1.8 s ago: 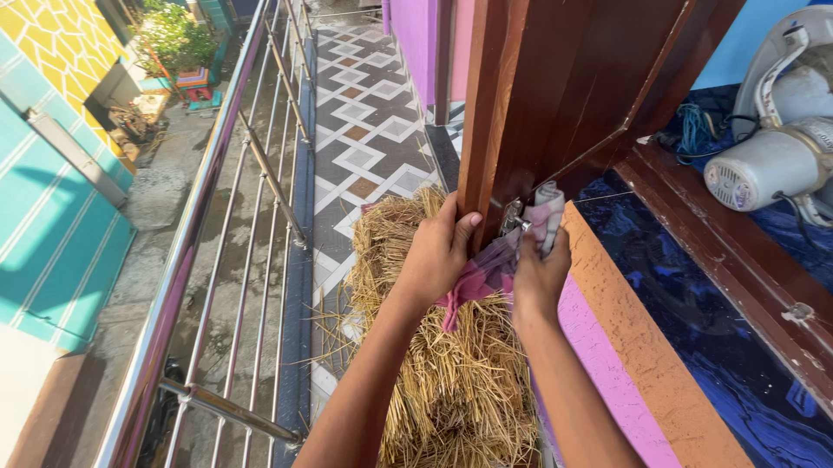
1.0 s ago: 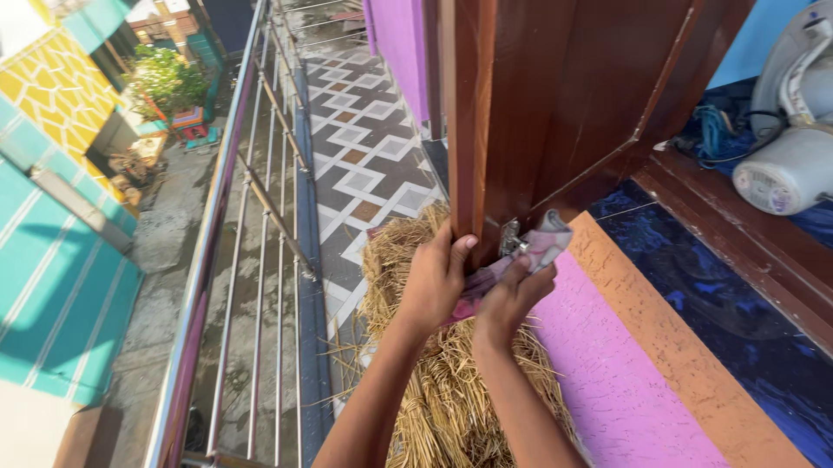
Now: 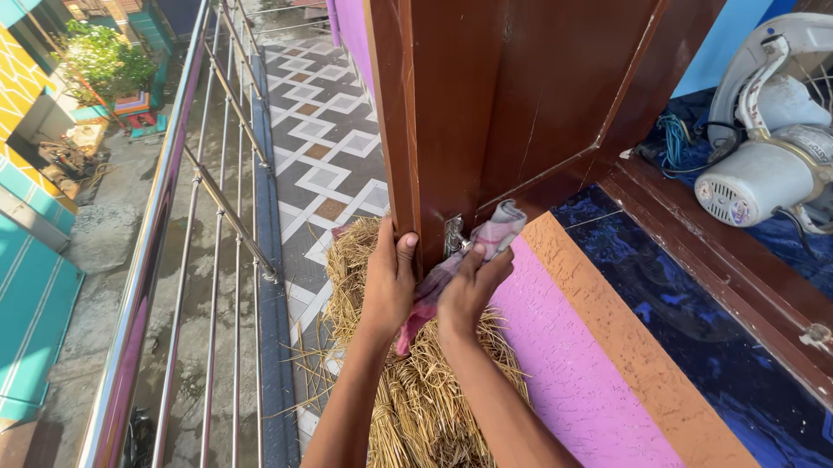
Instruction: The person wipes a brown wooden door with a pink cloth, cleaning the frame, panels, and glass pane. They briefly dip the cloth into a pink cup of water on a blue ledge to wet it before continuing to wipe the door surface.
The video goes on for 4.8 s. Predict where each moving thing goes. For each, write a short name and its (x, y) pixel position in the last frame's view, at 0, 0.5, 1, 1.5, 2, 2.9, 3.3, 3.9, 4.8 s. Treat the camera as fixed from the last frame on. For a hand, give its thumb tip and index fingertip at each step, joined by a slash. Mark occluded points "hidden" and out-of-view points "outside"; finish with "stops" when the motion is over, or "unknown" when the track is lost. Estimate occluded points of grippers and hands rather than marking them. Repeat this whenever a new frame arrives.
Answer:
pink checked cloth: (469, 257) (458, 248) (516, 209) (504, 218) (514, 211) (575, 184) (546, 198) (596, 185) (594, 173)
brown wooden door: (521, 97) (521, 89) (526, 97) (528, 93) (514, 104) (500, 106) (532, 102) (529, 100) (516, 118)
left hand: (409, 229)/(412, 215) (406, 225)/(407, 208) (403, 224)/(406, 214) (409, 224)/(409, 212) (401, 226)/(395, 208) (367, 211)/(375, 204) (476, 237)/(469, 208) (517, 205)/(518, 171) (519, 201)/(518, 173)
right hand: (482, 245)/(516, 237) (463, 244)/(481, 235) (529, 196)/(550, 191) (508, 221)/(529, 199) (514, 215)/(530, 200) (577, 174)/(595, 159) (533, 215)/(541, 192) (603, 170)/(628, 158) (595, 177)/(620, 152)

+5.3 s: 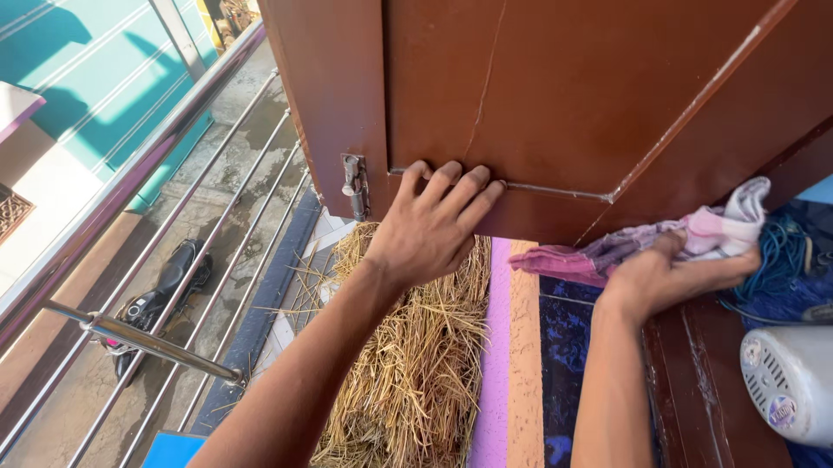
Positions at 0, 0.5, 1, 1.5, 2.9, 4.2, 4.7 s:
pink checked cloth: (664, 241) (617, 245) (611, 231) (624, 241) (719, 140) outside (782, 154)
brown wooden door: (534, 110) (537, 88) (536, 96) (528, 109) (583, 49) (625, 12) outside
left hand: (470, 230)/(494, 177) (459, 234)/(494, 181) (459, 232)/(490, 177) (463, 232)/(501, 176) (537, 170)/(579, 125) (525, 116)/(614, 62) (523, 135)/(598, 65)
right hand: (670, 243)/(736, 231) (611, 256)/(660, 240) (616, 227)/(671, 226) (643, 228)/(690, 243) (739, 136)/(806, 109) outside (718, 137)/(816, 71)

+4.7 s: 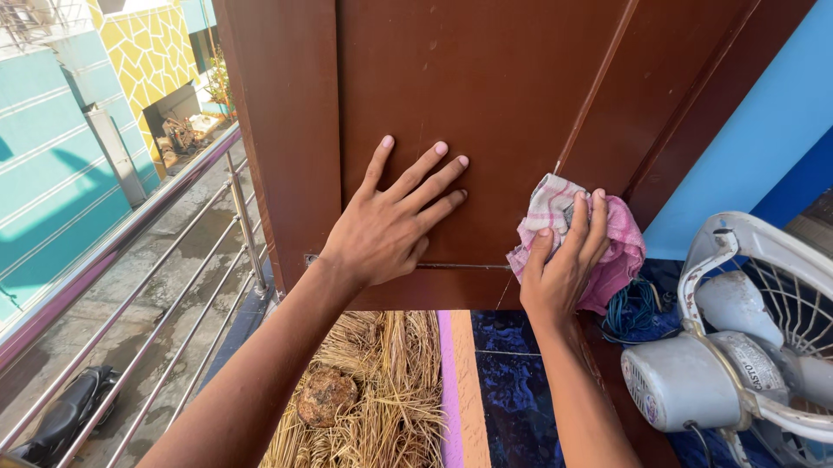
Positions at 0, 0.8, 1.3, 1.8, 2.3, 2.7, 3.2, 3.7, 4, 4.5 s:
pink checked cloth: (579, 241) (614, 166) (632, 139) (599, 189) (687, 4) (704, 3) (679, 54) outside (703, 10) (639, 93)
brown wooden door: (475, 143) (471, 105) (472, 99) (457, 103) (459, 73) (468, 63) (479, 21) (485, 9) outside outside
left hand: (419, 237)/(459, 193) (460, 152)/(489, 100) (464, 120)/(492, 71) (464, 113)/(486, 62) (465, 121)/(491, 64) (465, 124)/(490, 66) (463, 129)/(492, 69) (467, 128)/(493, 67) (465, 134)/(492, 70) (457, 88)/(482, 51)
right hand: (545, 231)/(582, 193) (569, 157)/(601, 106) (593, 125)/(627, 79) (568, 183)/(590, 134) outside outside (617, 55)/outside (637, 8)/outside (631, 4)/outside (584, 94)/(613, 12)

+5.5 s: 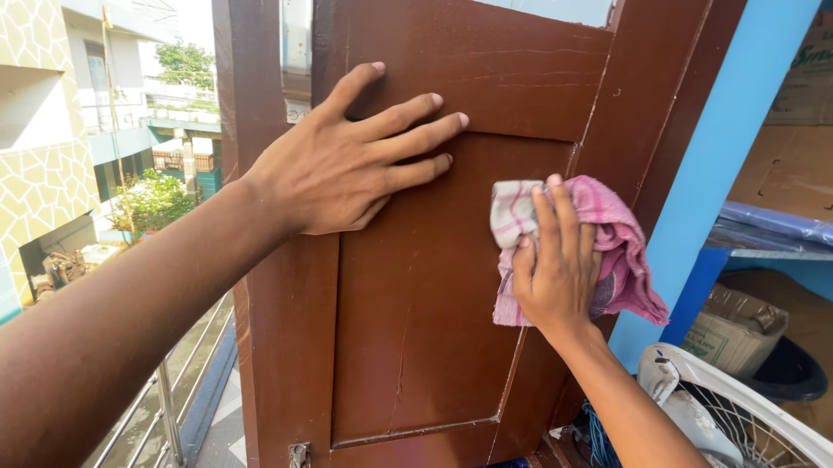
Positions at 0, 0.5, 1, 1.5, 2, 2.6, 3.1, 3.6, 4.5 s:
pink checked cloth: (573, 250) (572, 224) (585, 240) (536, 224) (525, 226) (527, 231) (504, 289) (485, 269) (484, 257)
brown wooden door: (449, 208) (441, 199) (447, 200) (442, 210) (438, 217) (436, 222) (428, 220) (437, 219) (426, 225)
left hand: (396, 190)/(441, 156) (395, 199)/(429, 153) (398, 199)/(432, 154) (396, 196)/(428, 151) (395, 194)/(426, 149) (382, 177)/(403, 118) (352, 199)/(394, 138) (356, 211)/(378, 157) (336, 230)/(349, 191)
right hand: (529, 241)/(542, 192) (535, 198)/(563, 146) (547, 225)/(564, 169) (490, 202)/(515, 144) (484, 199)/(517, 145) (488, 193)/(531, 146) (467, 282)/(483, 225) (439, 270)/(456, 207) (435, 261)/(438, 202)

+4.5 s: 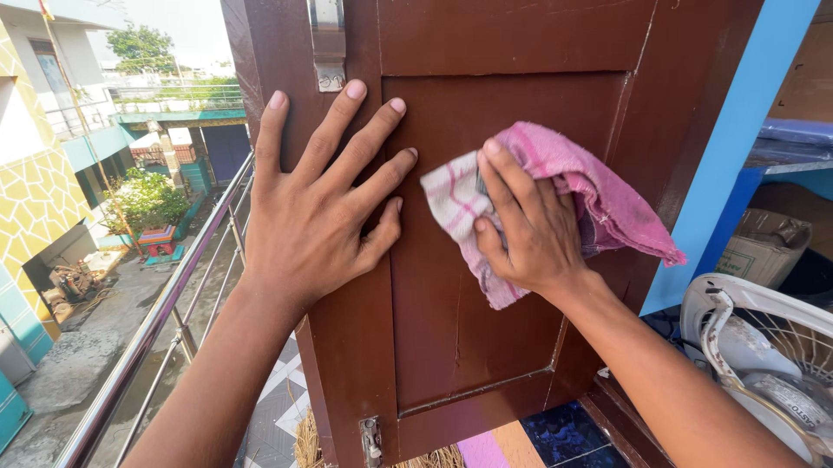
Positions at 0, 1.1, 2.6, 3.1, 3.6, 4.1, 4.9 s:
pink checked cloth: (540, 208) (532, 146) (562, 175) (508, 232) (519, 182) (517, 234) (470, 274)
brown wooden door: (488, 182) (484, 181) (485, 186) (489, 192) (490, 187) (484, 193) (473, 199)
left hand: (394, 201)/(401, 158) (389, 202)/(394, 162) (390, 206)/(388, 160) (382, 204)/(385, 160) (376, 213)/(384, 160) (370, 218)/(373, 161) (379, 232)/(396, 171)
right hand: (485, 220)/(488, 157) (469, 135)/(468, 68) (517, 153)/(529, 87) (449, 232)/(429, 184) (461, 155)/(475, 94) (457, 224)/(448, 170) (419, 259)/(424, 209)

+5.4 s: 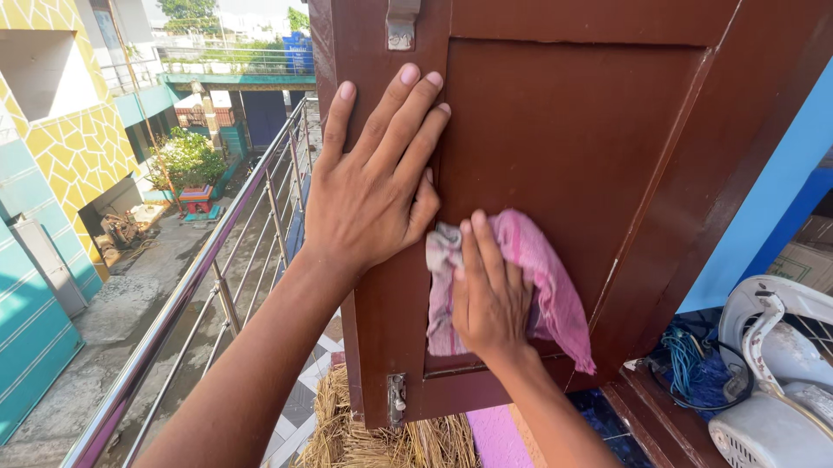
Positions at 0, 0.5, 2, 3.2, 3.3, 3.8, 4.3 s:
pink checked cloth: (505, 283) (517, 165) (492, 239) (468, 369) (469, 377) (517, 373) (518, 374)
brown wooden door: (547, 169) (550, 165) (542, 173) (519, 204) (518, 213) (519, 234) (512, 238)
left hand: (422, 172)/(435, 106) (415, 176)/(428, 105) (406, 244)/(415, 178) (413, 304)/(417, 250) (419, 302)/(416, 250) (426, 302)/(416, 251) (411, 300)/(414, 252)
right hand: (462, 271)/(468, 226) (467, 128)/(478, 55) (464, 207)/(463, 174) (431, 374)/(438, 339) (427, 384)/(435, 347) (493, 383)/(486, 343) (504, 365)/(520, 337)

